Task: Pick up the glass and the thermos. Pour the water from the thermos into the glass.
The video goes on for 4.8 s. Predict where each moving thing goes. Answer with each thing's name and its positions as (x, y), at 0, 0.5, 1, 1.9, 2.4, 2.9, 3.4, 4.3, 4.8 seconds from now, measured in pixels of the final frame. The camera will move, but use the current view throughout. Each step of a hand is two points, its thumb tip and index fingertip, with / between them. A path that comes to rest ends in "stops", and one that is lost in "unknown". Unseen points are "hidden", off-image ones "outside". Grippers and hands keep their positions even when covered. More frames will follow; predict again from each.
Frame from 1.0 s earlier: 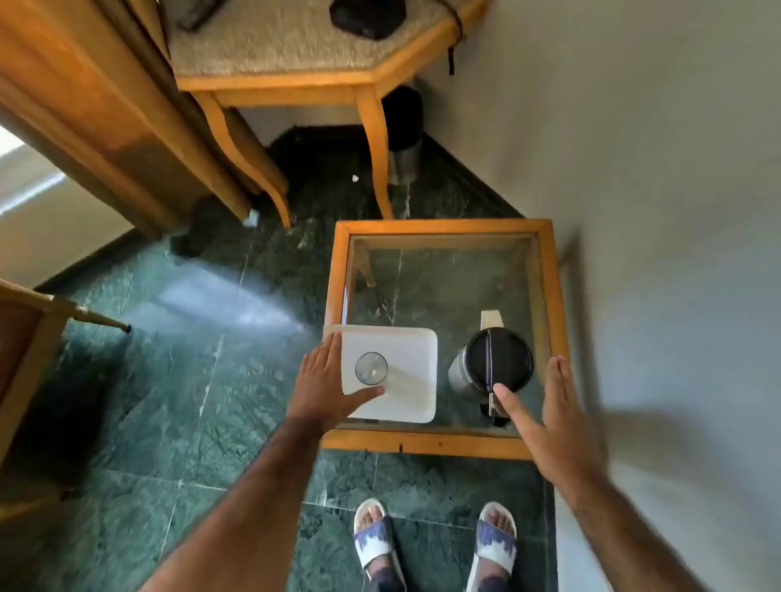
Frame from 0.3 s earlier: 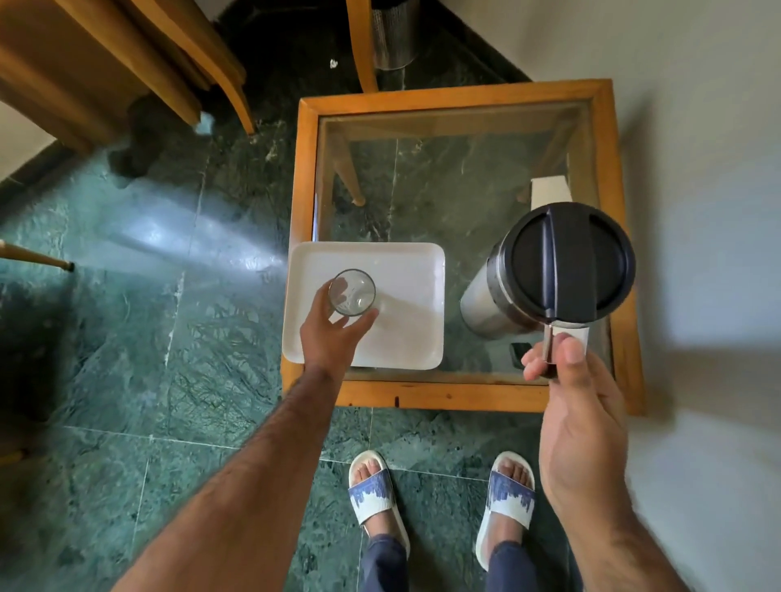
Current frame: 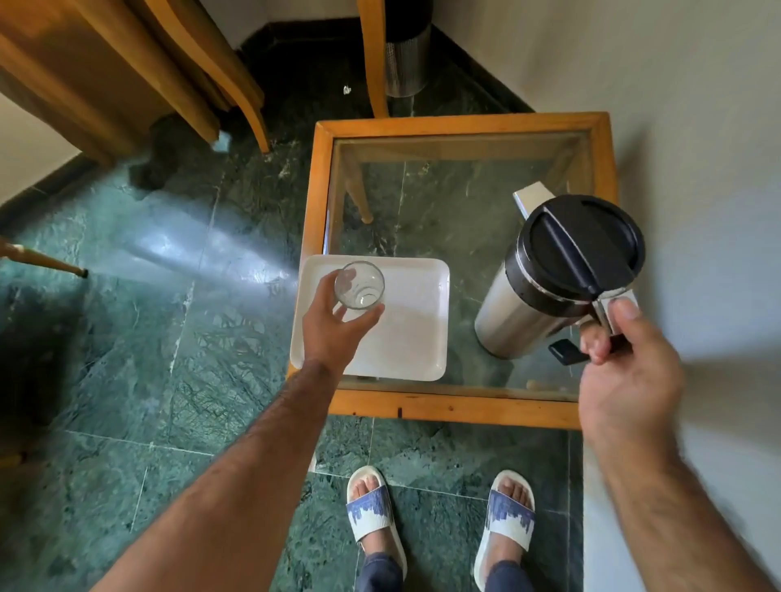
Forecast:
clear drinking glass: (360, 288) (378, 218) hidden hidden hidden hidden hidden hidden hidden
steel thermos with black lid: (553, 278) (643, 204) hidden hidden hidden hidden hidden hidden hidden
left hand: (381, 310)/(354, 278) (412, 262)/(370, 190) unknown
right hand: (614, 306)/(603, 333) outside unknown

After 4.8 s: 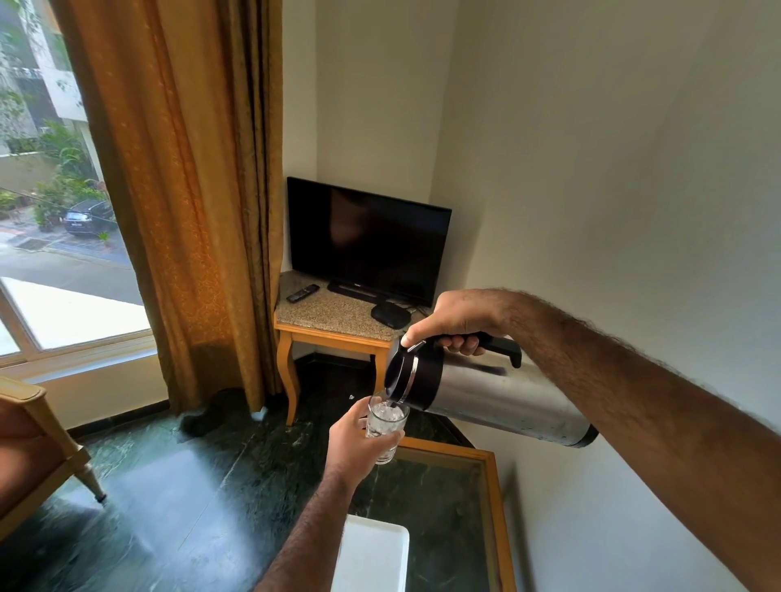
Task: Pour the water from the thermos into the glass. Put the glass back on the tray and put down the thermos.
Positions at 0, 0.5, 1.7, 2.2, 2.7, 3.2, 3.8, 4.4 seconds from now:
clear drinking glass: (386, 428) (388, 430) (387, 423) (389, 434) (373, 499) (367, 535) (365, 547) (364, 549)
steel thermos with black lid: (489, 392) (490, 390) (484, 419) (464, 431) (465, 482) (454, 512) (449, 524) (446, 529)
left hand: (403, 433)/(383, 401) (409, 437)/(390, 409) (406, 431)/(385, 400) (407, 450)/(384, 420) (385, 519)/(372, 491) (377, 551)/(365, 523) (373, 562)/(360, 537) (372, 564)/(361, 540)
right hand: (403, 343)/(443, 343) (405, 338)/(447, 340) (426, 351)/(466, 368) (497, 395)/(496, 425) (492, 490)/(480, 490) (478, 536)/(467, 531) (473, 553)/(463, 547) (471, 564)/(458, 558)

